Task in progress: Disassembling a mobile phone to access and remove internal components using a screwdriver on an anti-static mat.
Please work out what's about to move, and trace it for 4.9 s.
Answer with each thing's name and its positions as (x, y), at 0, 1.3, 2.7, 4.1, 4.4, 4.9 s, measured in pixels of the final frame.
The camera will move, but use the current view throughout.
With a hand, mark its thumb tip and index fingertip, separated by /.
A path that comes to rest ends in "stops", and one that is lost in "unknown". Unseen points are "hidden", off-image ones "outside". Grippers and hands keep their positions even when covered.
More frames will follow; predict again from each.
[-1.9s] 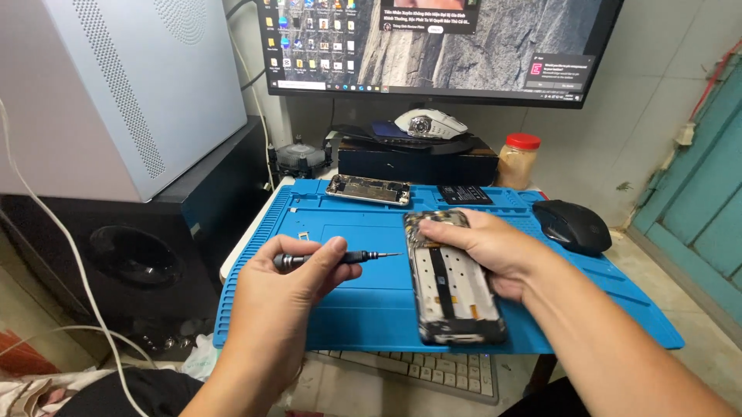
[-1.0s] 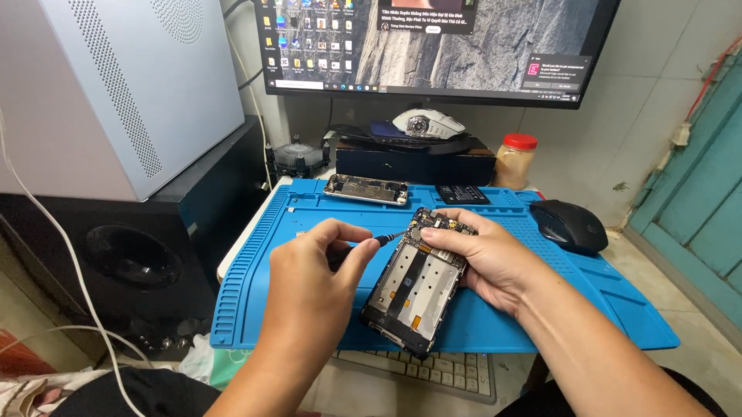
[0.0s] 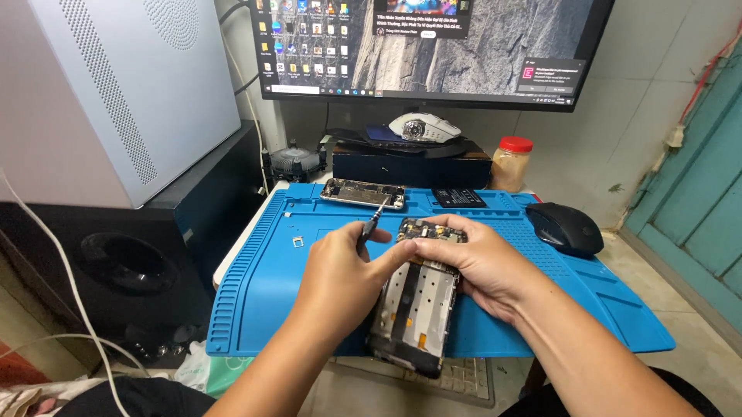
black precision screwdriver: (364, 234) (363, 238) (348, 242) (311, 198) (318, 206) (319, 206)
black phone chassis: (420, 297) (438, 297) (418, 272) (432, 265) (429, 272) (428, 271)
phone motherboard: (431, 235) (424, 237) (392, 238) (390, 267) stops
left hand: (413, 247)/(387, 245) (386, 242)/(386, 265) (385, 243)/(370, 271) (325, 191)/(336, 195) (332, 203)/(328, 199) (334, 204)/(329, 196)
right hand: (414, 241)/(419, 225) (417, 232)/(420, 213) (375, 293)/(415, 221) (421, 294)/(396, 226) (387, 243)/(384, 240) (382, 244)/(384, 246)

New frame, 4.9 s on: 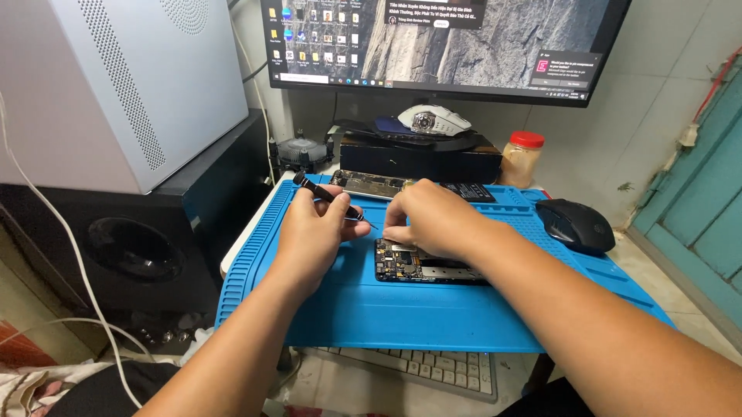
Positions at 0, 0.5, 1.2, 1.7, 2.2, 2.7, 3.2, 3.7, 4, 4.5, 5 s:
right hand: (391, 238)/(393, 240) (391, 240)/(390, 238) (401, 277)/(402, 232) (400, 287)/(404, 238) (402, 288)/(407, 242) (402, 286)/(408, 241) (402, 287)/(407, 240) (403, 287)/(407, 243) stops

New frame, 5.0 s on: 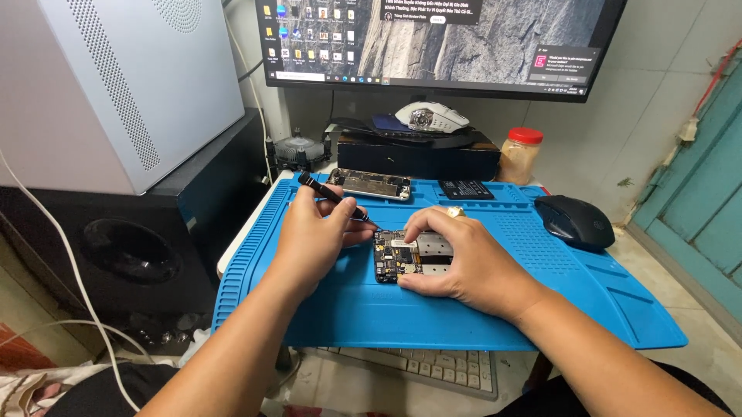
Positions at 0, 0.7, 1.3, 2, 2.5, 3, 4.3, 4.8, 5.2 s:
black precision screwdriver: (333, 197) (335, 200) (323, 196) (309, 196) (308, 194) (316, 190) (361, 209) stops
black phone chassis: (435, 257) (435, 258) (427, 256) (420, 262) stops
phone motherboard: (397, 256) (397, 257) (396, 259) (387, 257) (394, 220) (404, 205) (385, 243) stops
left hand: (350, 199)/(341, 191) (359, 201)/(350, 203) (338, 193)/(331, 196) (322, 191)/(315, 190) (321, 186)/(313, 187) (336, 185)/(346, 207) (369, 226)/(371, 236) stops
right hand: (402, 283)/(409, 245) (399, 281)/(398, 243) (397, 280)/(381, 227) (380, 281)/(369, 241) (383, 248)/(377, 191) (393, 225)/(417, 177) (400, 244)/(405, 240) stops

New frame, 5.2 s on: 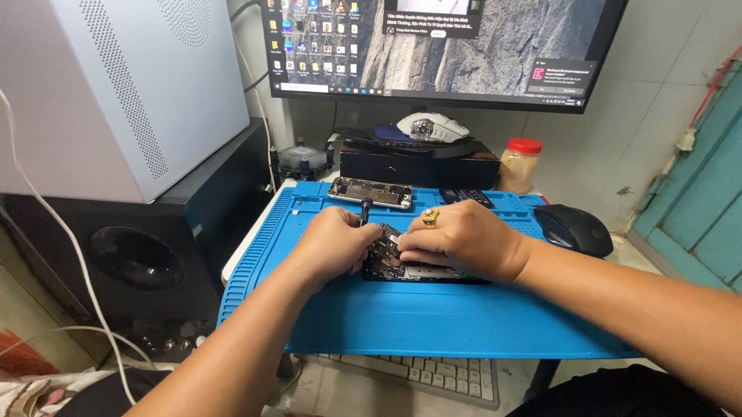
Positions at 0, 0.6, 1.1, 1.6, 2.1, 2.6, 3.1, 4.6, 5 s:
right hand: (402, 252)/(406, 247) (400, 256)/(408, 250) (419, 241)/(413, 241) (407, 248)/(410, 244) (402, 255)/(407, 248) (401, 248)/(405, 240) (424, 242)/(414, 237) (404, 252)/(410, 251) (406, 252)/(409, 251)

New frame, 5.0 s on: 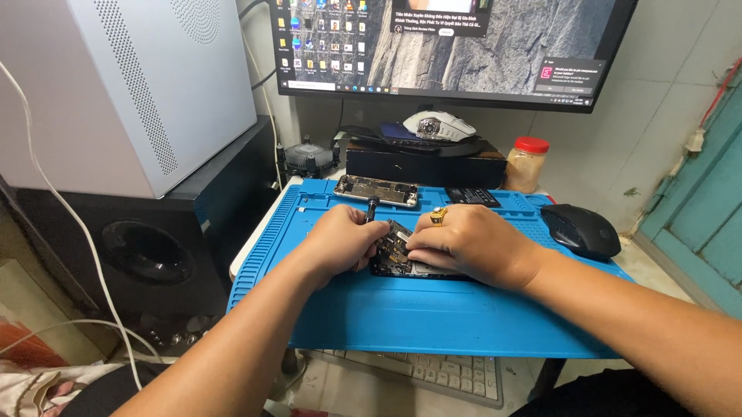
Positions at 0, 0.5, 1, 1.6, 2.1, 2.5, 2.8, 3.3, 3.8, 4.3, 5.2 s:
black precision screwdriver: (370, 214) (371, 215) (370, 214) (371, 215) (371, 213) (365, 212) (365, 210) (359, 204) stops
black phone chassis: (427, 270) (427, 270) (427, 270) (427, 270) (427, 270) (427, 270) (427, 270) (427, 270) (427, 270) (434, 258) (490, 214)
phone motherboard: (393, 247) (393, 246) (394, 247) (394, 247) (400, 246) (400, 237) (401, 231) (441, 193) (462, 193) stops
left hand: (383, 230)/(382, 241) (382, 229)/(382, 240) (382, 229)/(382, 240) (382, 230)/(382, 241) (384, 226)/(382, 247) (380, 221)/(381, 239) (384, 217)/(384, 236) (378, 206)/(381, 233) stops
right hand: (413, 249)/(416, 249) (413, 248)/(418, 251) (409, 251)/(418, 250) (411, 251)/(411, 246) (415, 227)/(408, 227) (427, 252)/(423, 246) (407, 251)/(409, 207) (432, 212)/(444, 174) (441, 201)/(463, 179) (434, 284)/(425, 228) (462, 220)/(507, 207)

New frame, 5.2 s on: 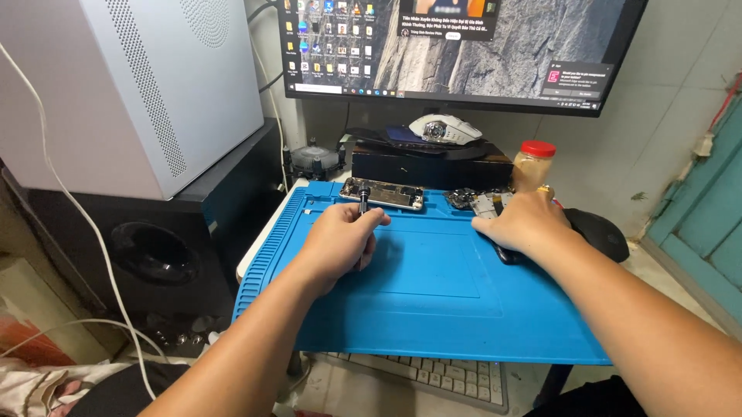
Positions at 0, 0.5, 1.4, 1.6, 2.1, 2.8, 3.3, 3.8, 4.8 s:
black precision screwdriver: (364, 206) (344, 196) (345, 196) (329, 192) (337, 206) stops
opened silver phone: (383, 195) (383, 195) (397, 170) (422, 218) (423, 262) (418, 267) (430, 263) stops
small black phone component: hidden hidden hidden hidden hidden (380, 245) (380, 244) (381, 235) (384, 209)
left hand: (378, 210)/(386, 229) (358, 198)/(371, 217) (360, 197)/(372, 217) (340, 190)/(356, 207) (342, 200)/(350, 198) stops
right hand: (468, 223)/(513, 210) (409, 204)/(410, 181) (432, 188)/(411, 173) (467, 239)/(432, 215) (440, 280)/(431, 252) (387, 251)/(388, 244) (387, 249)/(386, 244) (387, 241)/(394, 237) (394, 213)/(405, 209)

